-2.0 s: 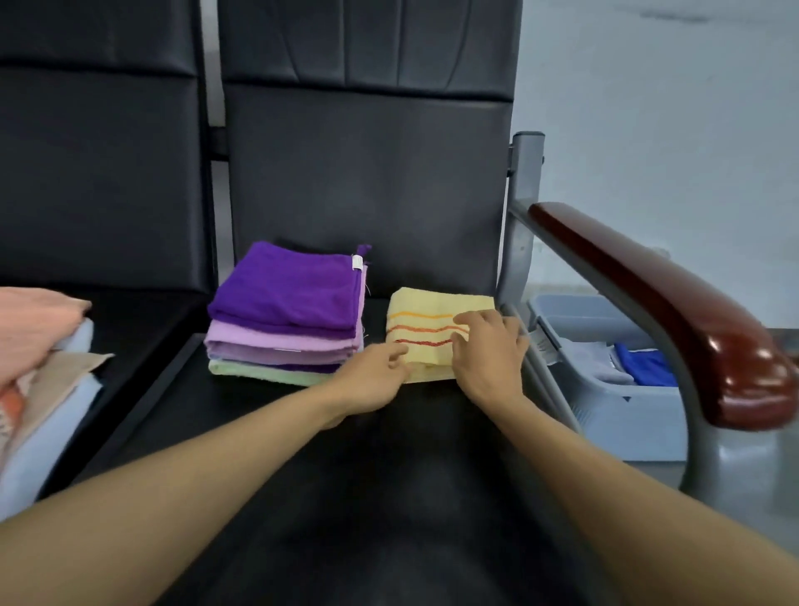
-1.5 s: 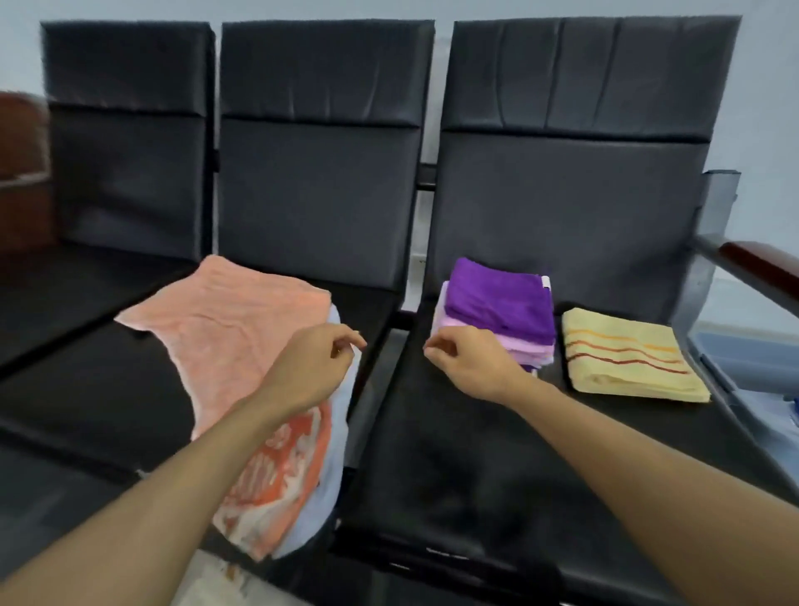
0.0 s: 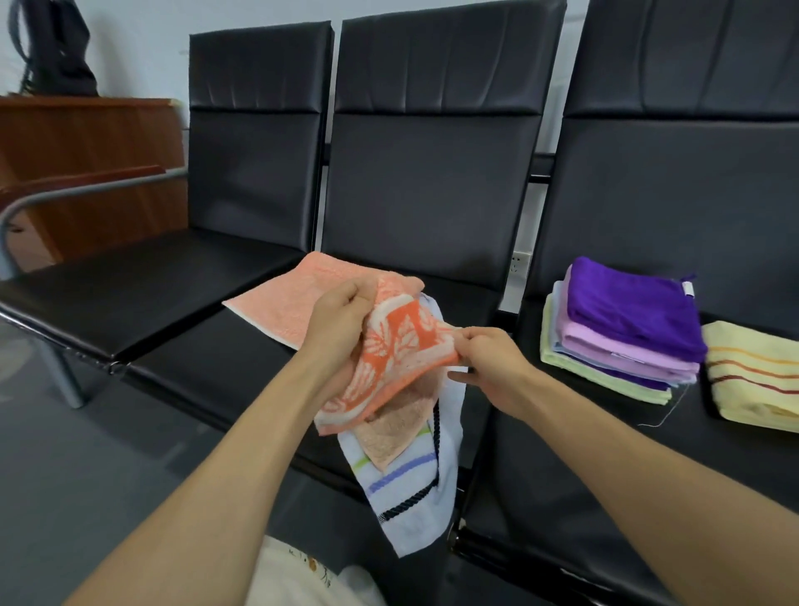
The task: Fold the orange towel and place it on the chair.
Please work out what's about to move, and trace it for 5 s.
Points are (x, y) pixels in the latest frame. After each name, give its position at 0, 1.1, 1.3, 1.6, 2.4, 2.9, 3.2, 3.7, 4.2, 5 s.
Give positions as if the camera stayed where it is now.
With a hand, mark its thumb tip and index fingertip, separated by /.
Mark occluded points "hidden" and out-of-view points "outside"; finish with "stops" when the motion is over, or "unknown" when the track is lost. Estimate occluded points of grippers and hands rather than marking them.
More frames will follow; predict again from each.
orange towel with leaf border: (375, 327) (399, 355) (438, 331) (538, 306) (619, 450) (627, 430) (635, 378) (716, 307) (778, 277) (732, 313)
left hand: (375, 284)/(394, 304) (330, 306)/(352, 310) (394, 269)/(410, 265) (523, 253)/(543, 242) (693, 438)/(685, 441) (638, 346)/(632, 368) (642, 275)/(667, 274) outside outside outside
right hand: (450, 343)/(429, 346) (453, 299)/(459, 298) (489, 230)/(475, 241) (665, 197)/(624, 206) outside outside outside outside unknown

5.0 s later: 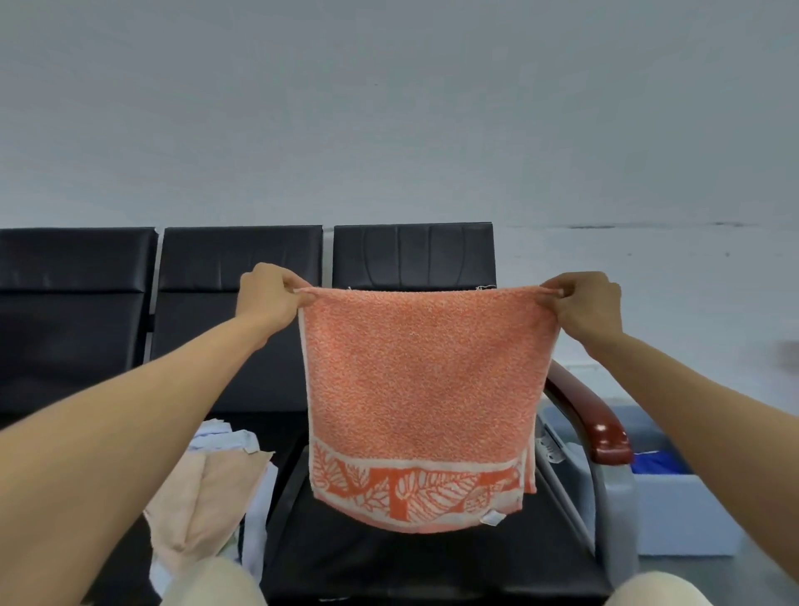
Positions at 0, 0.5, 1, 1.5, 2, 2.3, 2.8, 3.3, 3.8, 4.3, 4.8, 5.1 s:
orange towel with leaf border: (422, 400) (420, 401) (415, 418) (407, 394) (425, 470) (419, 475) (421, 506) (418, 517) (418, 521) (432, 527) (445, 538) (437, 522)
left hand: (315, 295)/(310, 287) (318, 305)/(316, 300) (309, 305)/(308, 309) (294, 294)/(297, 295) (324, 357)/(328, 362) (335, 402)/(341, 402) (331, 472)/(336, 474) (333, 507)/(324, 522) (337, 511)/(329, 504) (386, 458)/(388, 459) (472, 497)/(480, 515) (404, 482)/(423, 479)
right hand: (542, 294)/(540, 287) (544, 307)/(539, 312) (527, 325)/(524, 318) (552, 310)/(528, 307) (527, 361)/(511, 357) (510, 403)/(498, 400) (512, 487)/(505, 466) (502, 525)/(514, 517) (481, 519)/(491, 515) (479, 500)/(478, 499) (472, 480)/(463, 510) (455, 467)/(462, 510)

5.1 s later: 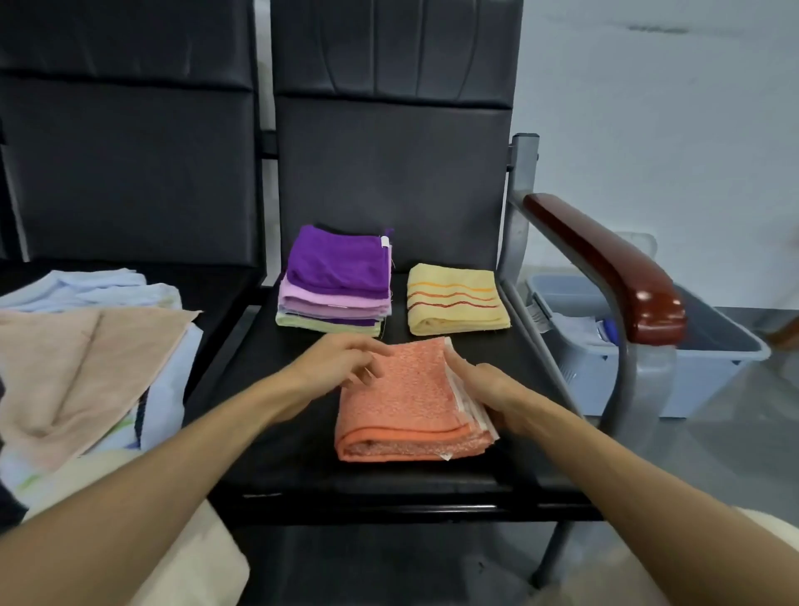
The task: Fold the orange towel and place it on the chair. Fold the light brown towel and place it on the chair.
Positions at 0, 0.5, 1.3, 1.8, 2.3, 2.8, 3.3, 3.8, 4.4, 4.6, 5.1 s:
orange towel with leaf border: (409, 400) (398, 364) (457, 289) (458, 285) stops
light brown towel: (81, 369) (81, 369) (81, 369) (81, 369) (81, 369) (81, 369) (187, 364) (293, 331) (401, 391) (368, 381) (376, 368)
left hand: (368, 358)/(395, 355) (357, 339)/(355, 334) (436, 295)/(427, 280) (440, 293)/(427, 267) (377, 298)/(388, 292) (71, 344)/(98, 333) (31, 367)/(74, 353) (100, 237)/(105, 216) (346, 334)/(339, 346) (342, 316)/(313, 330) (266, 307)/(275, 316)
right hand: (440, 340)/(441, 388) (416, 310)/(420, 305) (493, 287)/(500, 276) (487, 283)/(496, 284) (433, 283)/(427, 275) (185, 335)/(194, 339) (136, 355)/(133, 359) (154, 235)/(142, 232) (375, 336)/(378, 333) (422, 335)/(431, 349) (466, 317)/(472, 328)

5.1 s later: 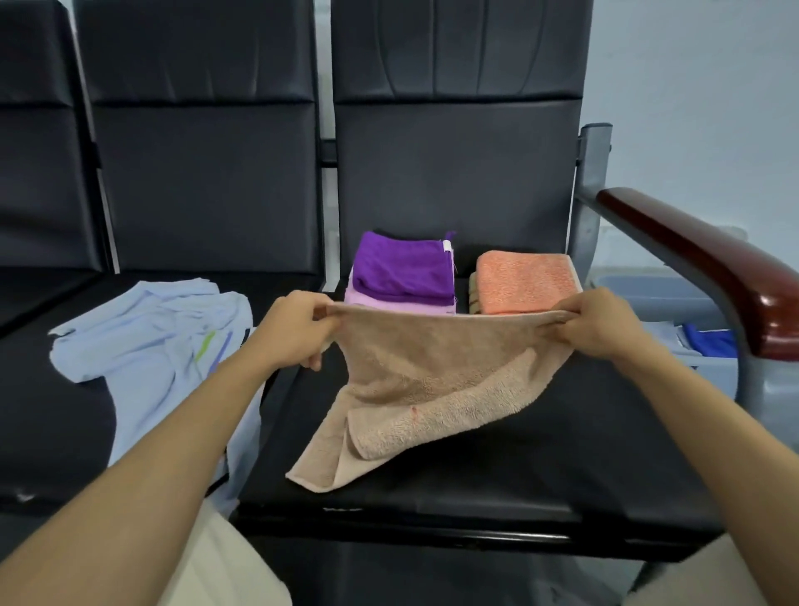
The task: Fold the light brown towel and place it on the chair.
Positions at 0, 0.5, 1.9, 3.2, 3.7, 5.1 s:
light brown towel: (431, 375) (434, 275) (456, 411) (444, 423) (457, 435) (484, 312)
left hand: (337, 317)/(347, 326) (336, 229)/(349, 230) (366, 386)/(367, 378) (446, 360)/(443, 365) (480, 372)/(475, 409) (458, 296)/(455, 287)
right hand: (545, 327)/(553, 339) (566, 234)/(555, 220) (526, 375)/(532, 380) (486, 391)/(468, 405) (481, 384)/(467, 418) (521, 320)/(519, 299)

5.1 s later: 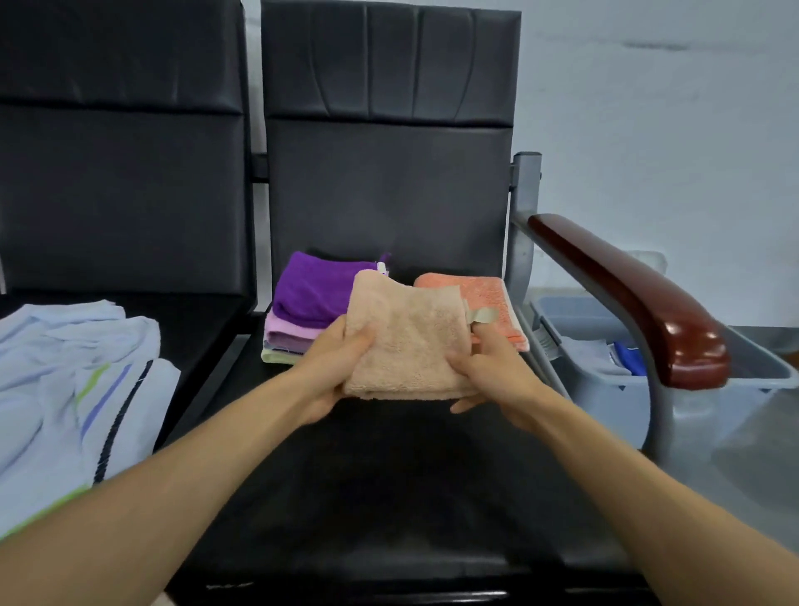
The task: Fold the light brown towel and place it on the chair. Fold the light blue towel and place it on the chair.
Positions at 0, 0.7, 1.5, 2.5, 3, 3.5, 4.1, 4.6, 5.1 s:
light brown towel: (409, 340) (461, 302) (451, 292) stops
light blue striped towel: (69, 394) (69, 394) (69, 394) (155, 446) (125, 458) (189, 439) (391, 414) (392, 399) (382, 390)
left hand: (380, 323)/(379, 313) (450, 314)/(439, 290) (162, 368)/(182, 345) (13, 438)/outside outside (80, 344)/(104, 345) (301, 353)/(335, 319) (288, 328)/(306, 305) (209, 326)/(212, 299)
right hand: (444, 349)/(445, 326) (498, 306)/(503, 300) (254, 340)/(272, 360) (91, 438)/(142, 452) (67, 415)/(134, 381) (186, 353)/(155, 336) (430, 322)/(436, 283) (456, 327)/(463, 304) (450, 333)/(456, 307)

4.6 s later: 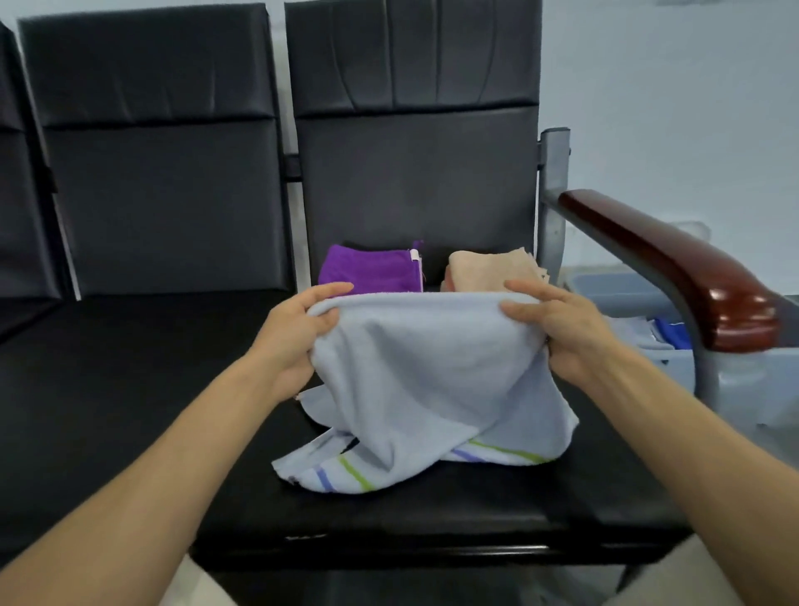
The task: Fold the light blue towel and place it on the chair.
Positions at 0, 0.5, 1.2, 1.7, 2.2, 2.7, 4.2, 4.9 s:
light blue striped towel: (431, 381) (420, 373) (429, 390) (415, 354) (412, 250) (423, 264) (411, 269) (422, 363)
left hand: (338, 313)/(354, 291) (267, 315)/(268, 291) (263, 309)/(263, 301) (277, 241)/(283, 216) outside outside outside (287, 275)/(291, 276)
right hand: (495, 304)/(500, 282) (489, 310)/(493, 285) (501, 332)/(506, 336) (532, 269)/(502, 241) outside outside outside (560, 262)/(558, 262)

